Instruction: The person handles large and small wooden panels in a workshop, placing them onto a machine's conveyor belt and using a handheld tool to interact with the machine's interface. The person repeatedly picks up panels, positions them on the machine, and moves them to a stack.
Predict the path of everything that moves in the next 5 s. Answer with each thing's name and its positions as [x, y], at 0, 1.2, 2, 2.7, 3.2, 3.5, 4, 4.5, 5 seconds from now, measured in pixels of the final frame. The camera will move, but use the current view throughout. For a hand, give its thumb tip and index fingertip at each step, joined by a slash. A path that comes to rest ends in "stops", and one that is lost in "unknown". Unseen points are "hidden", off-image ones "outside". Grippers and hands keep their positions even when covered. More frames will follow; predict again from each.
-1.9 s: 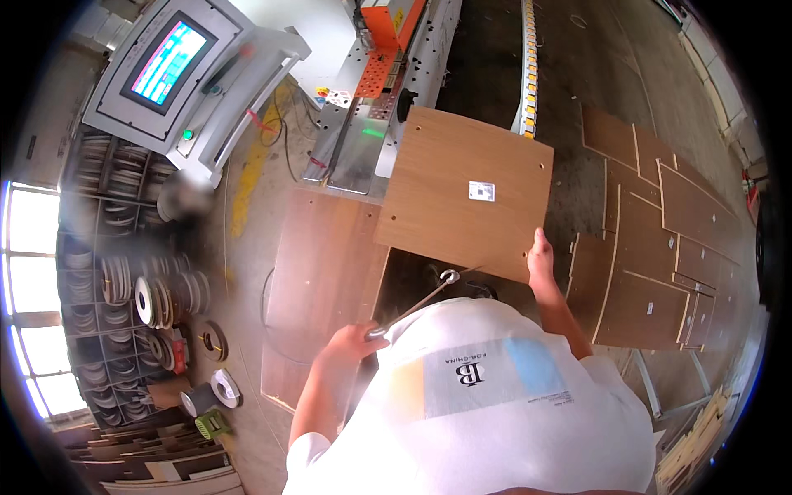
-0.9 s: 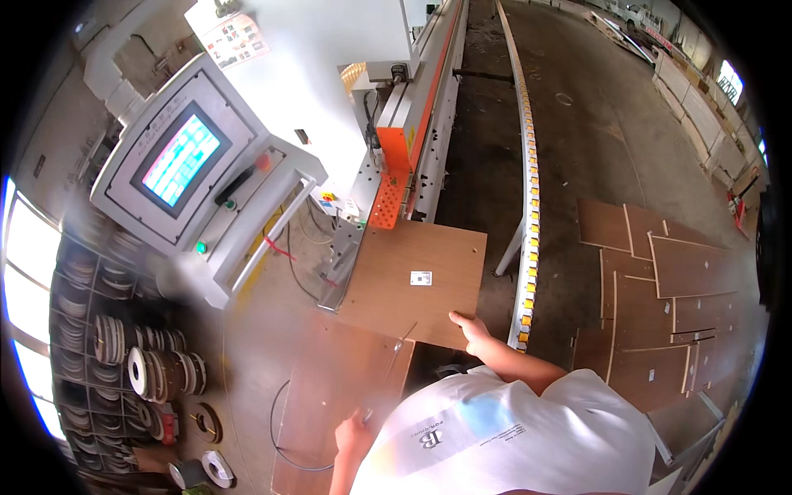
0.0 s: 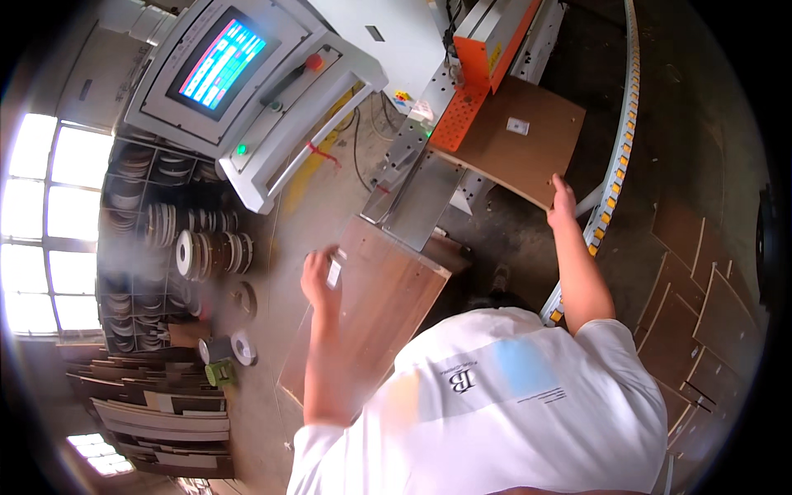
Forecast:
square brown panel with corner holes: [514, 134] [584, 62] [584, 62] hidden hidden hidden hidden hidden hidden
air blow gun with long nozzle: [337, 266] [337, 198] hidden hidden hidden hidden hidden hidden hidden
narrow brown wooden strip: hidden [699, 386] [699, 386] [699, 386] [699, 386] [699, 405] [653, 493] outside outside
left hand: [338, 261]/[334, 252] [514, 345]/[519, 339] [559, 435]/[560, 429] [659, 377]/[661, 369] [674, 370]/[684, 357] [678, 400]/[680, 390] outside/[615, 494] outside [592, 479]/[596, 473]
right hand: [556, 173]/[551, 172] [510, 406]/[509, 403] [496, 464]/[496, 458] outside outside outside outside outside outside

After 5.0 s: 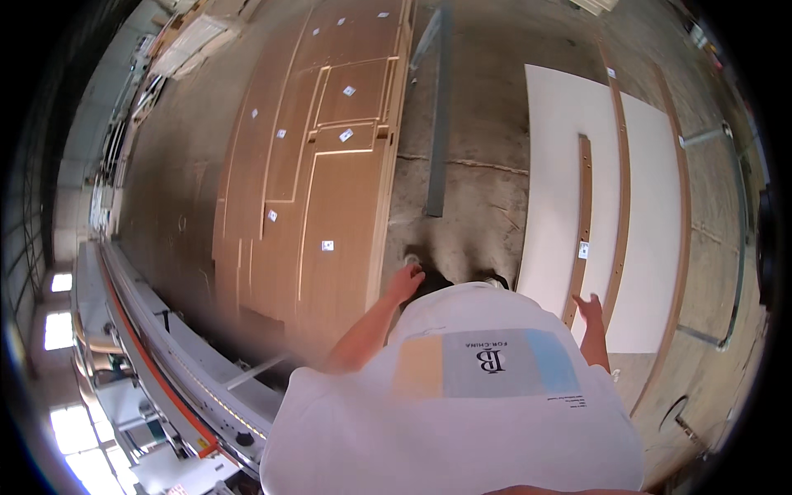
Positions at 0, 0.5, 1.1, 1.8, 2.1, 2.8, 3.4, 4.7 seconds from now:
small rectangular brown panel: [345, 137] [345, 137] [340, 133] [346, 260] [291, 316] stops
square brown wood-grain panel: [351, 93] [351, 93] [351, 93] [352, 94] [359, 100] [326, 136] [309, 324] [277, 476]
left hand: [423, 274]/[420, 268] [389, 234]/[391, 238] [352, 153]/[358, 165] [351, 289]/[362, 290] [344, 294]/[348, 299] [354, 254]/[360, 253] [328, 362]/[326, 345] [304, 477]/[303, 468]
right hand: [573, 295]/[591, 291] [456, 189]/[459, 187] [395, 146]/[404, 148] [389, 115]/[415, 114] [409, 119]/[422, 120] [389, 134]/[392, 131] [390, 265]/[380, 259] [299, 452]/[305, 445]

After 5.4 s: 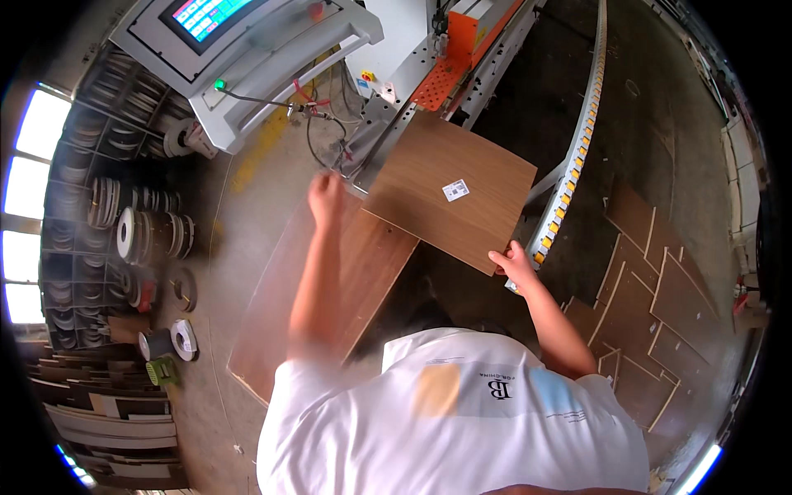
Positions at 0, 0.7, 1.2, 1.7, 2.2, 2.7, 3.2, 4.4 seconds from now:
air blow gun with long nozzle: [288, 106] [232, 143] [309, 259] [424, 299] [363, 258] [399, 291] [385, 269] [335, 163]
square brown wood-grain panel: [452, 191] [453, 140] [492, 174] [498, 185] [486, 179] [475, 175] [478, 128] outside
left hand: [339, 177]/[340, 182] [257, 151]/[250, 138] [298, 284]/[284, 291] [396, 328]/[385, 321] [366, 292]/[367, 303] [370, 324]/[365, 322] [377, 308]/[371, 312] [323, 192]/[313, 188]
right hand: [490, 254]/[496, 247] [492, 246]/[501, 243] [491, 239]/[500, 232] [507, 225]/[502, 231] [507, 224]/[505, 228] [494, 231]/[486, 235] [473, 208]/[471, 208] [545, 183]/[536, 185]

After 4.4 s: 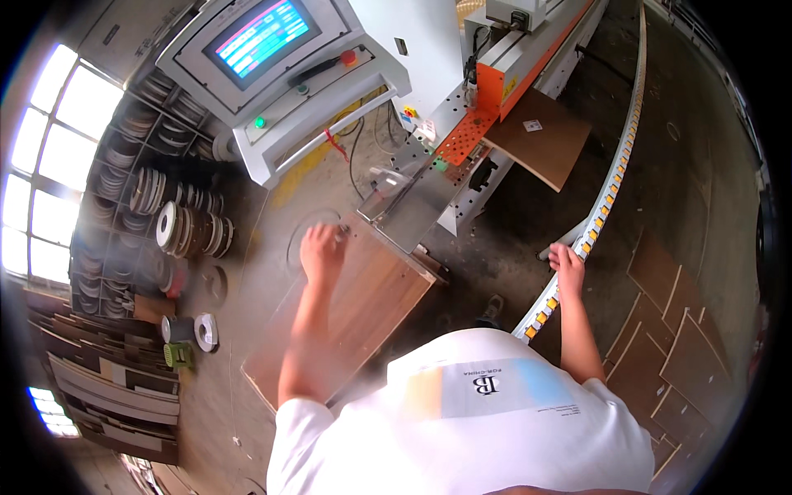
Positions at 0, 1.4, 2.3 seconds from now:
air blow gun with long nozzle: [361, 210] [323, 155] [323, 155]
left hand: [347, 236]/[339, 231] [294, 183]/[294, 186] [249, 83]/[246, 67]
right hand: [562, 246]/[554, 246] [516, 330]/[524, 339] [530, 374]/[528, 379]

